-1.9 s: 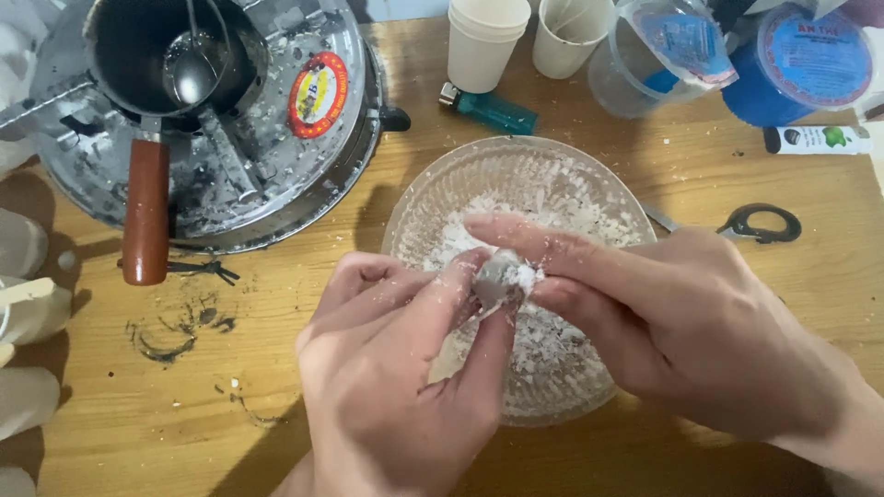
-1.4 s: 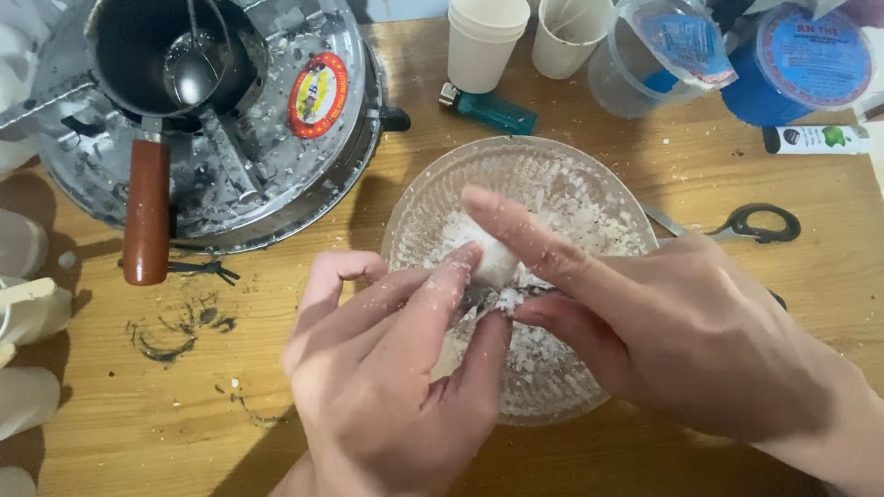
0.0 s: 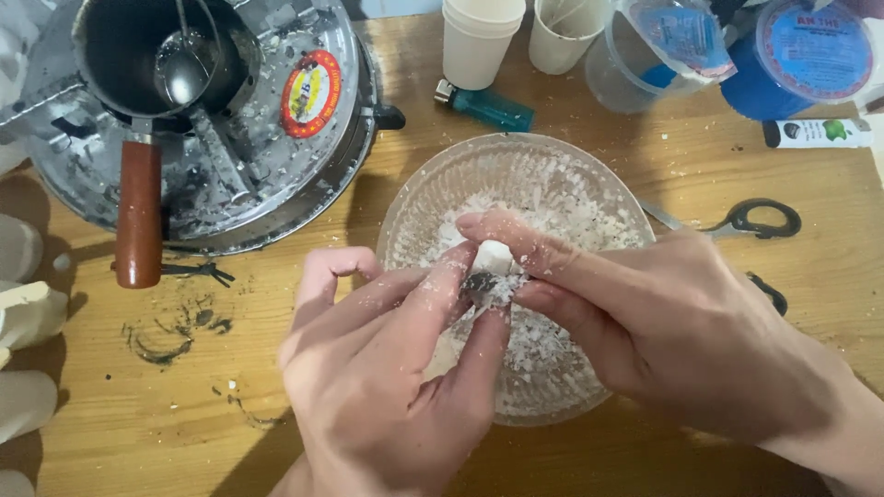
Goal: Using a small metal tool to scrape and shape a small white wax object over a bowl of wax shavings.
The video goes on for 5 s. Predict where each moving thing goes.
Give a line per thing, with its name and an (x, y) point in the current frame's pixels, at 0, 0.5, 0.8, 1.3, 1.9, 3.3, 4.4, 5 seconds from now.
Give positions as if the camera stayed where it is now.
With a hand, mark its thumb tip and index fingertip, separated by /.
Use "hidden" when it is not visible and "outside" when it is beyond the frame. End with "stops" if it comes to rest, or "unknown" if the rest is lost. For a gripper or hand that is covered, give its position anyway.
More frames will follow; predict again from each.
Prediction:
small white wax piece: (492, 261) (495, 278) (500, 267) (521, 272) (520, 280) (533, 276) (529, 270) (522, 281)
thin metal scraping tool: (525, 282) (522, 278) (536, 283) (562, 289) (538, 289) (574, 288) (569, 287) (540, 257)
left hand: (491, 282)/(473, 262) (502, 292)/(478, 294) (510, 298)/(485, 263) (516, 317)/(506, 271) (514, 318)/(521, 309) (517, 309)/(515, 264) (518, 306)/(514, 265) (513, 284)/(502, 287)
right hand: (536, 294)/(485, 223) (542, 289)/(495, 236) (557, 300)/(505, 210) (559, 312)/(507, 214) (557, 301)/(502, 242) (577, 312)/(513, 228) (570, 308)/(503, 217) (553, 282)/(500, 232)

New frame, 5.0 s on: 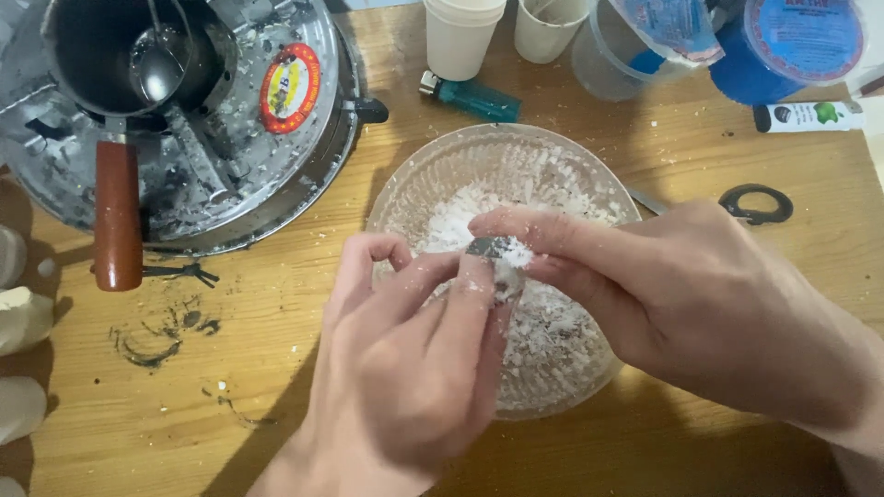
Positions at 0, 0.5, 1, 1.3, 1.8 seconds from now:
small white wax piece: (506, 276) (499, 253) (505, 257) (506, 273) (469, 233)
thin metal scraping tool: (525, 251) (561, 273) (535, 277) (520, 269) (542, 237)
left hand: (495, 280)/(486, 283) (490, 285)/(478, 246) (495, 289)/(498, 293) (497, 289)/(481, 262) (450, 238)/(456, 211)
right hand: (539, 277)/(484, 226) (552, 297)/(491, 193) (543, 292)/(479, 211) (543, 280)/(475, 225) (570, 242)/(541, 194)

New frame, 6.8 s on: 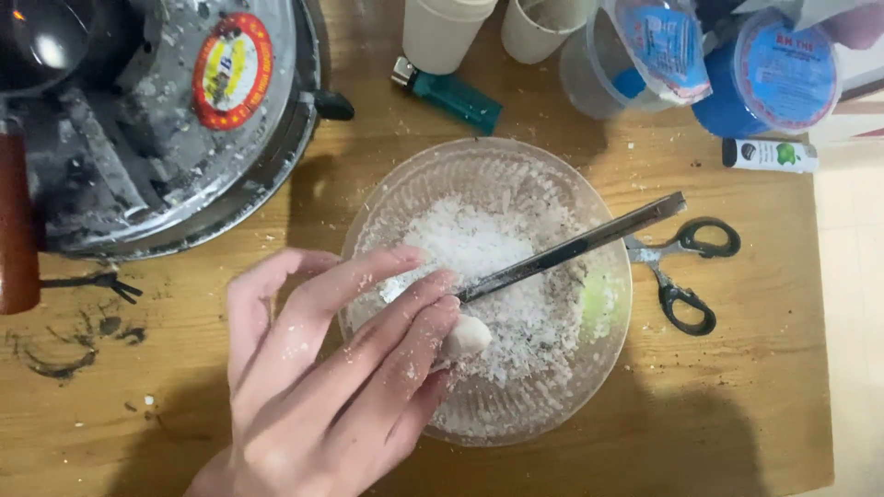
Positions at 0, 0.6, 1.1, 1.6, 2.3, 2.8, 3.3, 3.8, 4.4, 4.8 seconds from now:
small white wax piece: (468, 337) (457, 342) (468, 347) (464, 337) (440, 337) (443, 364) (467, 366) (470, 372) (448, 349) (463, 373)
thin metal scraping tool: (559, 254) (557, 253) (559, 266) (529, 292) (595, 278) (550, 329) (528, 400) (526, 397) (515, 393) (495, 387)
left hand: (462, 353)/(439, 311) (442, 350)/(435, 315) (462, 372)/(438, 329) (439, 353)/(434, 327) (422, 346)/(431, 315) (463, 373)/(448, 346) (435, 367)/(457, 337) (434, 370)/(455, 347) (431, 356)/(433, 331) (463, 388)/(457, 360)

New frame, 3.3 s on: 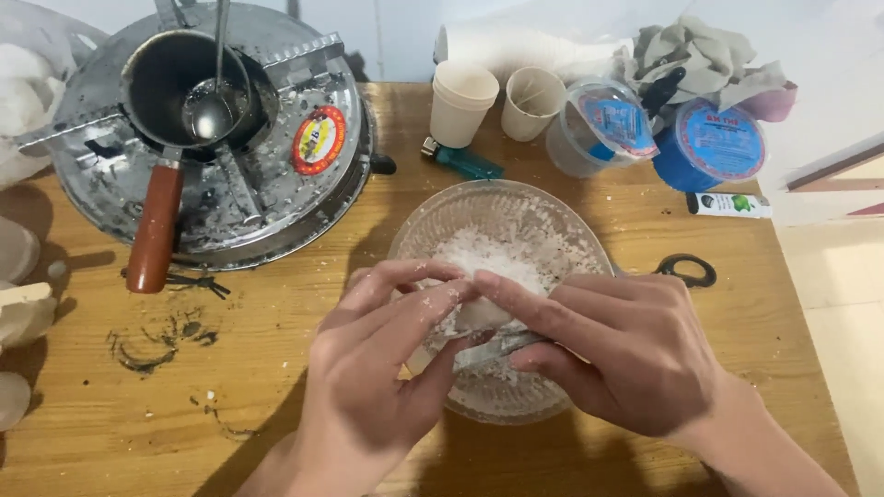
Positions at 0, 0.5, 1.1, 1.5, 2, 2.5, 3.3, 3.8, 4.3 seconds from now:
small white wax piece: (479, 313) (481, 313) (464, 301) (476, 324) (481, 320) (482, 321) (486, 321) (485, 319) (467, 353)
thin metal scraping tool: (528, 340) (527, 343) (518, 340) (503, 340) (507, 337) (500, 339) (510, 339) (504, 334) (508, 341)
left hand: (454, 318)/(471, 287) (454, 314)/(469, 291) (451, 309)/(453, 286) (476, 339)/(472, 311) (472, 338)/(474, 310) (476, 345)/(472, 321) (479, 348)/(479, 317) (481, 342)/(474, 322) (467, 377)/(452, 379)
right hand: (516, 356)/(492, 275) (499, 365)/(487, 278) (510, 349)/(490, 278) (512, 346)/(483, 287) (515, 342)/(485, 286) (508, 342)/(480, 290) (518, 347)/(488, 290) (517, 338)/(485, 296) (530, 342)/(487, 287)

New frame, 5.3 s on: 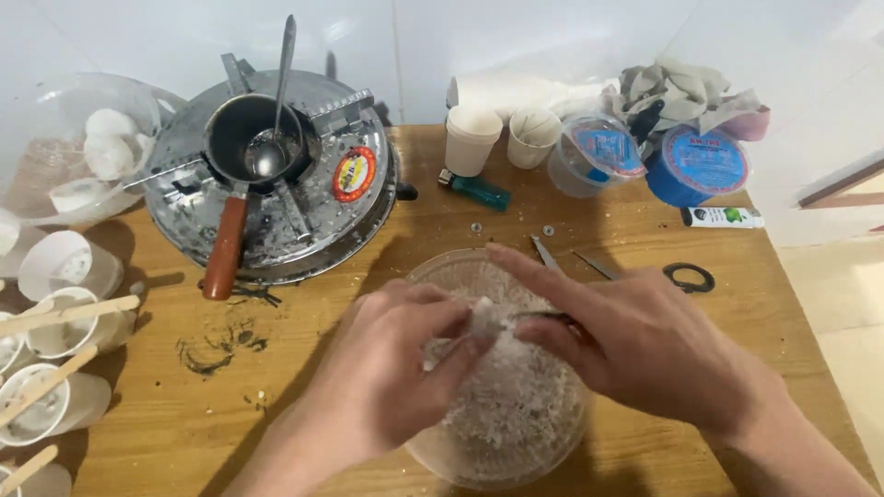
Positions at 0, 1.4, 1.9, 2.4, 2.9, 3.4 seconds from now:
small white wax piece: (482, 316) (483, 337) stops
thin metal scraping tool: (539, 318) (501, 354) (498, 348) (499, 351) (491, 344) (496, 353)
left hand: (493, 338)/(465, 356) (470, 351)/(464, 348) (486, 353)/(469, 348) (474, 342)/(457, 354) (486, 348)/(473, 342) (475, 347)/(464, 353)
right hand: (521, 338)/(493, 257) (507, 357)/(472, 306) (508, 350)/(476, 307) (507, 355)/(472, 305) (505, 348)/(476, 305) (508, 346)/(469, 305)

